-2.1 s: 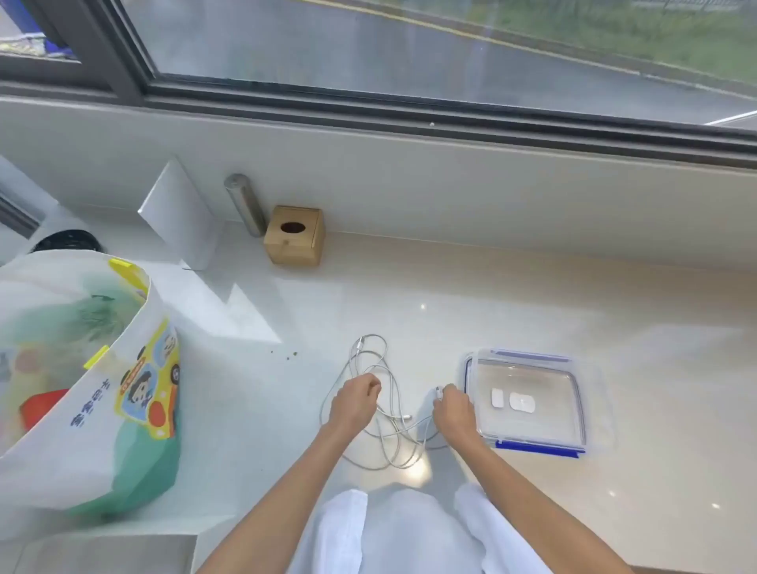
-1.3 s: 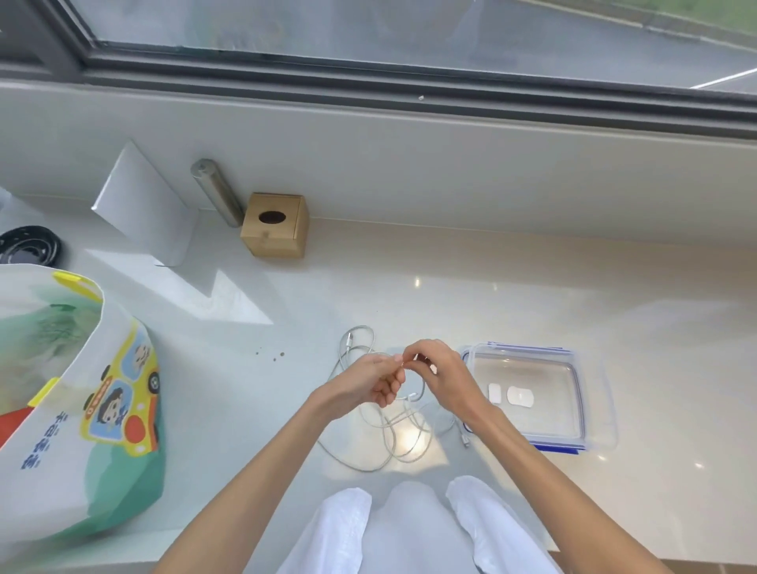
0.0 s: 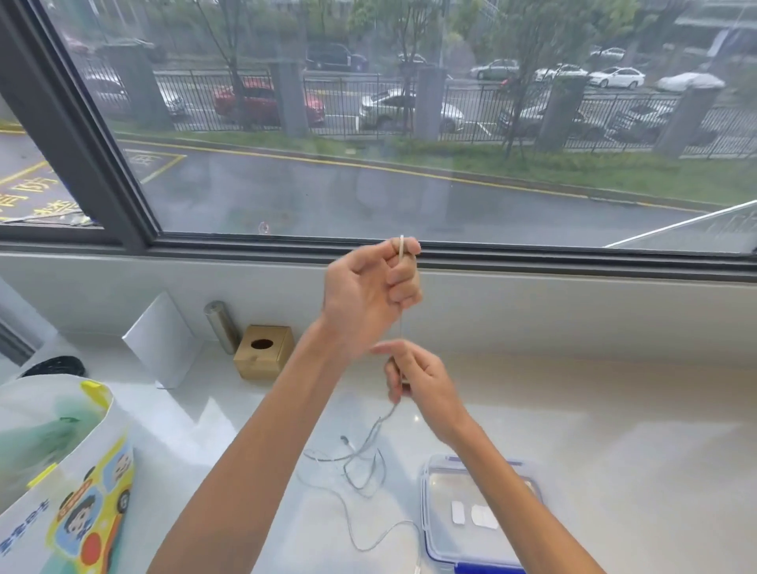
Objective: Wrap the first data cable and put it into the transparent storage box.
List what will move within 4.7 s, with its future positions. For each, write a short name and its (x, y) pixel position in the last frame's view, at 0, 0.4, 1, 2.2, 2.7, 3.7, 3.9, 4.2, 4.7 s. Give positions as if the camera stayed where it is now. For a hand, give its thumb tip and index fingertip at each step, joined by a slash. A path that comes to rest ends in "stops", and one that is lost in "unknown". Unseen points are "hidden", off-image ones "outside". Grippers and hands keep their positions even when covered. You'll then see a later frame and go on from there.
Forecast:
white USB data cable: (400, 337) (457, 293) (447, 251) (474, 270) (478, 307) (440, 272) (462, 290) (502, 335) (441, 294)
left hand: (396, 246)/(418, 253) (448, 242)/(457, 288) (391, 169)/(464, 218) (438, 177)/(505, 238) (461, 224)/(527, 295) (396, 203)/(455, 240) (434, 218)/(484, 277) (499, 246)/(537, 334) (413, 229)/(466, 270)
right hand: (395, 341)/(372, 356) (447, 291)/(445, 299) (430, 282)/(426, 316) (450, 284)/(458, 301) (482, 265)/(491, 270) (445, 331)/(436, 340) (469, 315)/(473, 317) (495, 283)/(506, 280) (439, 371)/(424, 371)

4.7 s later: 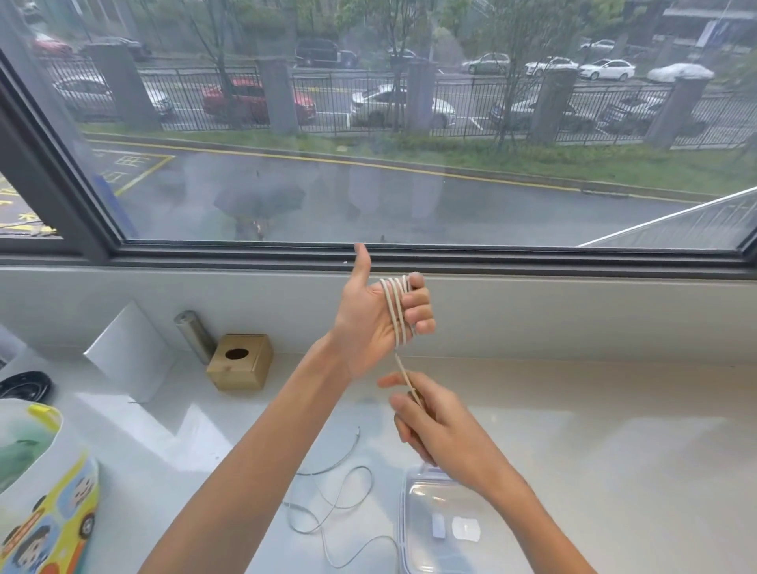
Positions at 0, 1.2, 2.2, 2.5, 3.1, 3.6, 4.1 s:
white USB data cable: (396, 311) (445, 369) (425, 348) (432, 342) (449, 358) (450, 347) (459, 334)
left hand: (364, 240)/(421, 285) (477, 335)/(475, 370) (451, 321)/(450, 361) (458, 316)/(458, 354) (488, 346)/(480, 387) (464, 300)/(446, 344) (451, 314)/(457, 336)
right hand: (396, 395)/(380, 395) (471, 303)/(421, 344) (439, 335)/(427, 348) (467, 321)/(437, 348) (477, 322)/(435, 327) (463, 323)/(453, 300) (481, 294)/(469, 317)

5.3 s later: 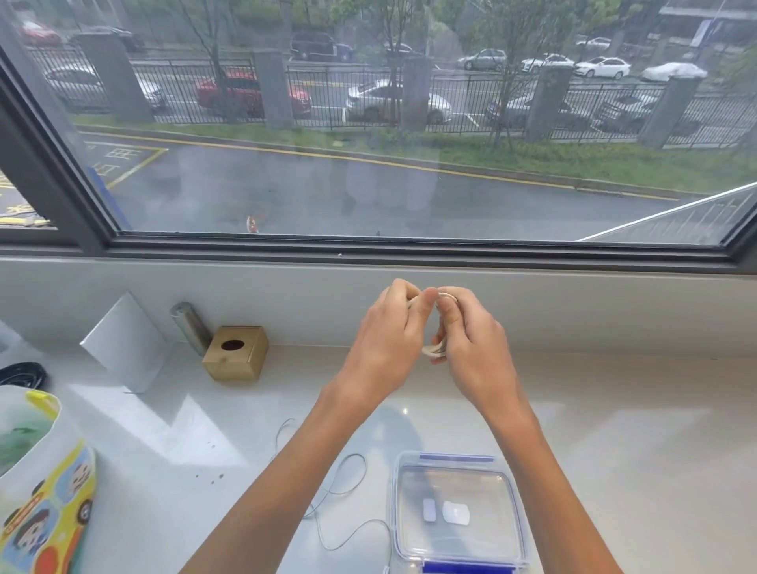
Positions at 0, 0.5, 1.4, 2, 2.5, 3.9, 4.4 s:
white USB data cable: (432, 325) (432, 331) (459, 316) (464, 316) (448, 320) (457, 313) (461, 309)
left hand: (432, 286)/(424, 309) (398, 300)/(414, 313) (451, 289)/(442, 306) (464, 326)/(452, 307) (453, 313)/(457, 302) (426, 289)/(435, 298) (417, 286)/(429, 294)
right hand: (447, 295)/(427, 298) (451, 303)/(433, 300) (474, 289)/(458, 282) (473, 290)/(454, 280) (455, 295)/(441, 273) (471, 284)/(471, 273) (498, 275)/(492, 286)

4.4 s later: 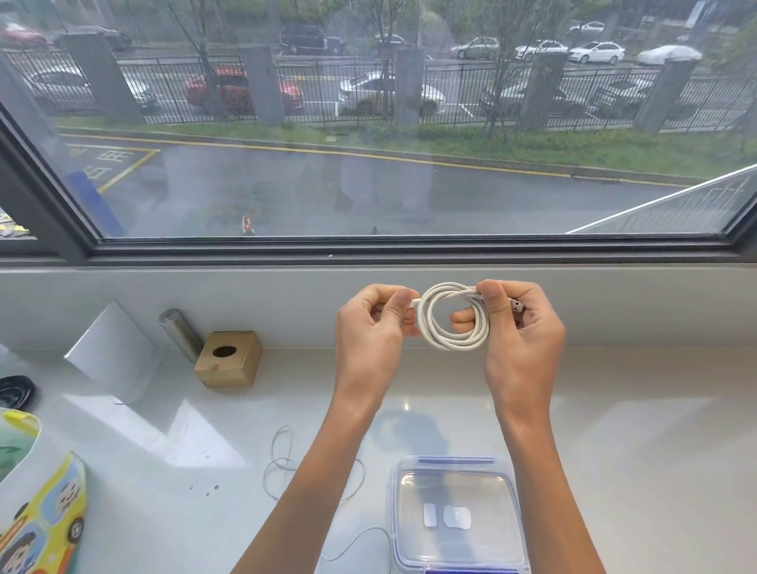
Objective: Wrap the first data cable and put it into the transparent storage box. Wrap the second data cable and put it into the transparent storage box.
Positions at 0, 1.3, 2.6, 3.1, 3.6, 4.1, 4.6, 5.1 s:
white USB data cable: (452, 316) (444, 332) (438, 330) (427, 394) (440, 487) (416, 487) stops
left hand: (406, 291)/(418, 300) (437, 344)/(444, 304) (402, 317)/(412, 342) (413, 378)/(412, 382) (395, 493)/(379, 472) (390, 506)/(389, 489) (390, 508)/(390, 494) (371, 491)/(371, 488)
right hand: (490, 279)/(484, 290) (458, 310)/(455, 299) (447, 318)/(447, 304) (446, 391)/(433, 376) (448, 493)/(447, 486) (421, 493)/(424, 491) (434, 518)/(419, 502) (424, 473)/(417, 470)

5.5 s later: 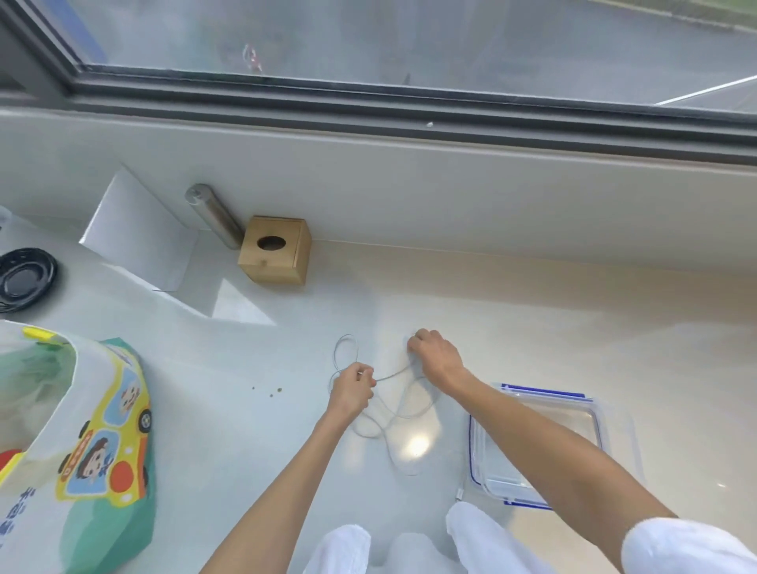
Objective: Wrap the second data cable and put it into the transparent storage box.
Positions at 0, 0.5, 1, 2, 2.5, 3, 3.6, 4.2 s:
light grey data cable: (381, 396) (384, 405) (425, 490) hidden (546, 353) outside (632, 458) (469, 210)
left hand: (367, 373)/(374, 376) (410, 354)/(416, 365) (401, 267)/(479, 332) unknown
right hand: (429, 354)/(416, 344) (409, 371)/(407, 370) (421, 320)/(387, 324) (513, 256)/(527, 286) (528, 382)/(528, 363) (518, 264)/(532, 279) (605, 265)/(603, 274) (429, 364)/(406, 387)

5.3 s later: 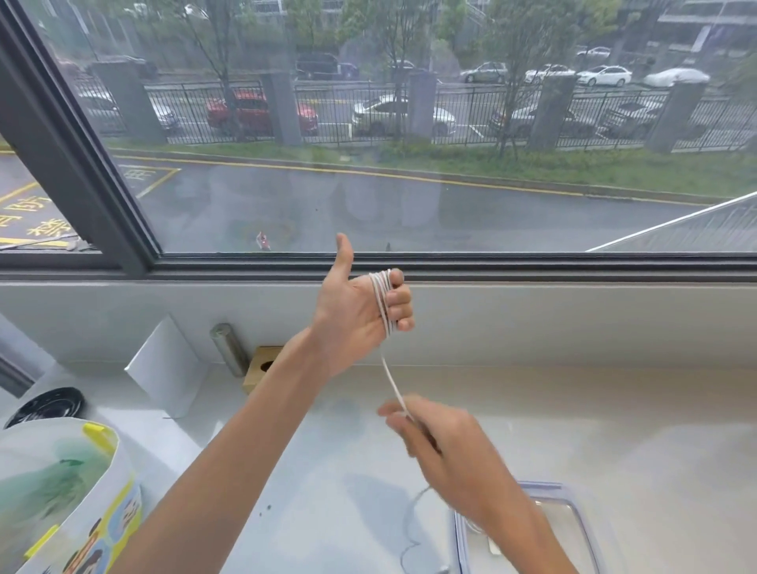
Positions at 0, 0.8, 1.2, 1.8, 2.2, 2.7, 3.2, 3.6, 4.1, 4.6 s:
light grey data cable: (383, 303) (390, 315) (449, 383) (388, 323) (422, 391) (399, 389) (405, 378) (424, 418) (430, 415) (432, 394)
left hand: (346, 233)/(401, 282) (352, 238)/(409, 290) (437, 291)/(467, 371) (353, 240)/(408, 302) (417, 306)/(445, 387) (420, 330)/(421, 365) (416, 348)/(420, 374) (441, 348)/(464, 412) (445, 358)/(469, 430) (470, 389)/(475, 418)
right hand: (394, 415)/(382, 414) (396, 415)/(384, 414) (455, 339)/(457, 344) (383, 396)/(369, 416) (443, 340)/(442, 342) (396, 406)/(400, 436) (427, 402)/(420, 394) (426, 384)/(423, 345) (423, 383)/(398, 383) (447, 394)/(419, 366)

